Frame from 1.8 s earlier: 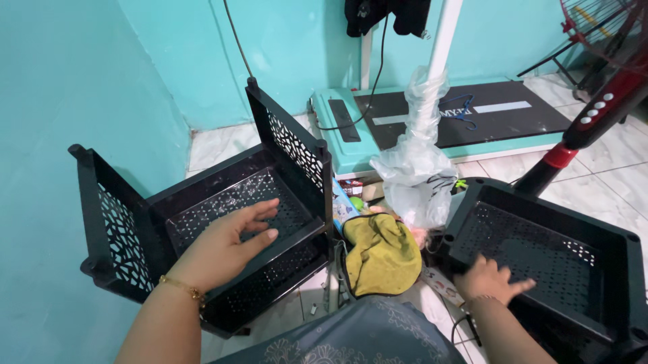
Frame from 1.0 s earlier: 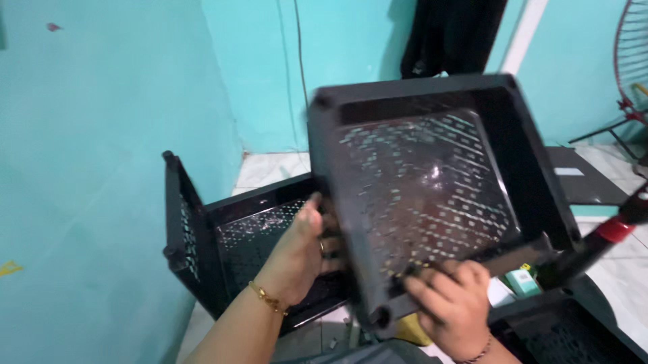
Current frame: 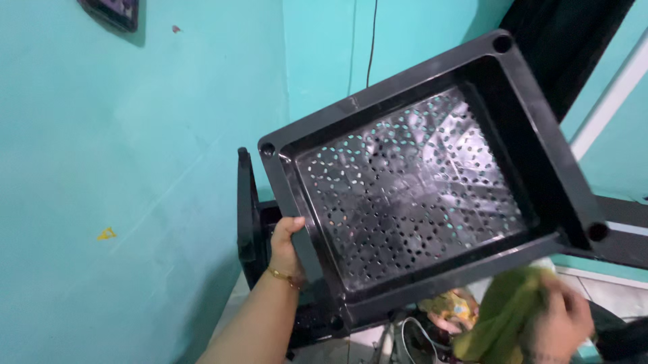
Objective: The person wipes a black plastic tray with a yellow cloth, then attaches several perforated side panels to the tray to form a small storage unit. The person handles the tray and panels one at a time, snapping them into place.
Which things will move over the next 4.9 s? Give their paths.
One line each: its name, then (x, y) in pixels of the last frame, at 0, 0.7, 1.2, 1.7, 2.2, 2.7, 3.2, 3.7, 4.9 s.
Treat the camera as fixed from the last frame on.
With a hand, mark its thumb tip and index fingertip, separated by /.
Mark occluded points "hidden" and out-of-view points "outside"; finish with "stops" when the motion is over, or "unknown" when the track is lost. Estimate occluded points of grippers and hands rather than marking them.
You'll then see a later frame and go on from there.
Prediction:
black perforated plastic tray: (420, 187) (397, 186) (427, 192) (424, 184) (416, 170) (368, 162) (313, 157) (388, 193) (321, 166)
yellow and grey cloth: (503, 315) (560, 280) (361, 260) (389, 265) (389, 300) (403, 324) (473, 353) (428, 345) (428, 345)
left hand: (298, 219)/(322, 212) (312, 227)/(327, 201) (340, 246)/(338, 200) (342, 253)/(336, 200) (317, 245)/(320, 195) (282, 228)/(295, 187) (255, 209)/(275, 184) (279, 192)/(312, 190) (201, 179)/(235, 172)
right hand: (544, 287)/(552, 275) outside/(628, 222) (366, 264)/(351, 235) (401, 284)/(400, 254) (398, 283)/(376, 257) (413, 332)/(407, 296) (470, 333)/(470, 317) (450, 261)/(446, 214) (356, 213)/(355, 196)

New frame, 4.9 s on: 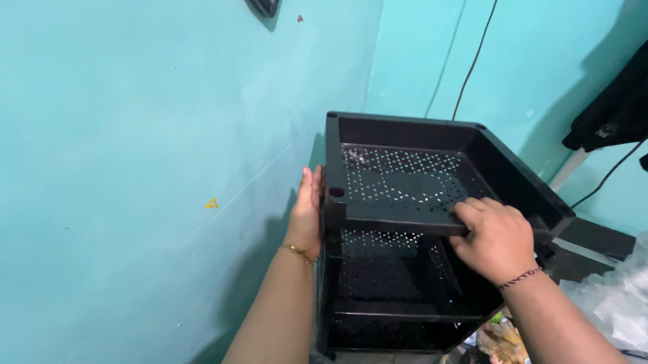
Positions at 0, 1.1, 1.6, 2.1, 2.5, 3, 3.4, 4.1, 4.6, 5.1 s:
black perforated plastic tray: (425, 177) (427, 183) (422, 191) (421, 196) (422, 194) (431, 196) (430, 196) (416, 205) (422, 200) (430, 204)
left hand: (303, 169)/(327, 166) (333, 178)/(324, 161) (332, 186)/(326, 167) (331, 194)/(326, 164) (332, 194)/(327, 162) (339, 201)/(331, 167) (343, 203)/(335, 171) (331, 199)/(327, 167) (355, 241)/(331, 186) (360, 231)/(333, 205)
right hand: (453, 235)/(455, 215) (467, 249)/(466, 227) (461, 254)/(461, 233) (457, 261)/(458, 239) (445, 248)/(450, 219) (351, 133)/(356, 96) (350, 126)/(361, 104) (562, 181)/(570, 170) outside outside

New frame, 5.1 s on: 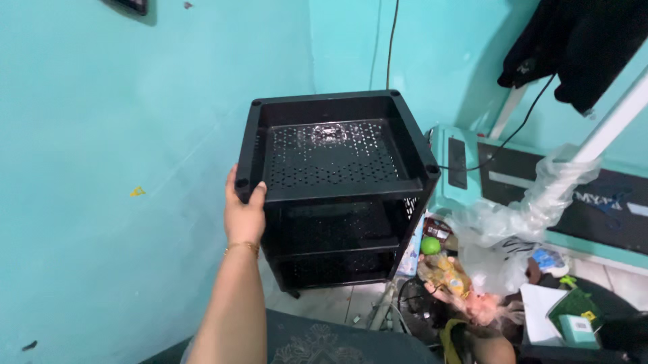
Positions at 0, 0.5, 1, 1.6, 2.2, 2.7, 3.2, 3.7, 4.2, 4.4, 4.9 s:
black perforated plastic tray: (332, 150) (320, 143) (316, 147) (317, 140) (319, 137) (319, 140) (317, 148) stops
yellow and grey cloth: (458, 341) (468, 337) (481, 304) (386, 191) (329, 177) (390, 184) (445, 323) stops
black lattice side panel: hidden outside outside outside outside outside outside outside (576, 282) (502, 248) (431, 188)
left hand: (261, 186)/(237, 167) (243, 176)/(226, 165) (252, 181)/(226, 174) (255, 176)/(230, 167) (247, 175)/(228, 165) (248, 176)/(229, 169) (386, 241)/(388, 219) (416, 286)/(423, 266) (416, 276)/(428, 243) (396, 252)/(401, 224) (354, 222)/(363, 192)
right hand: (434, 296)/(444, 279) (454, 343)/(465, 323) (497, 277)/(506, 279) (400, 189)/(390, 170) (293, 192)/(271, 166) (392, 212)/(374, 183) (479, 335)/(495, 313) outside (527, 357)/(527, 332) (483, 320)/(479, 300) (514, 275)/(539, 261)

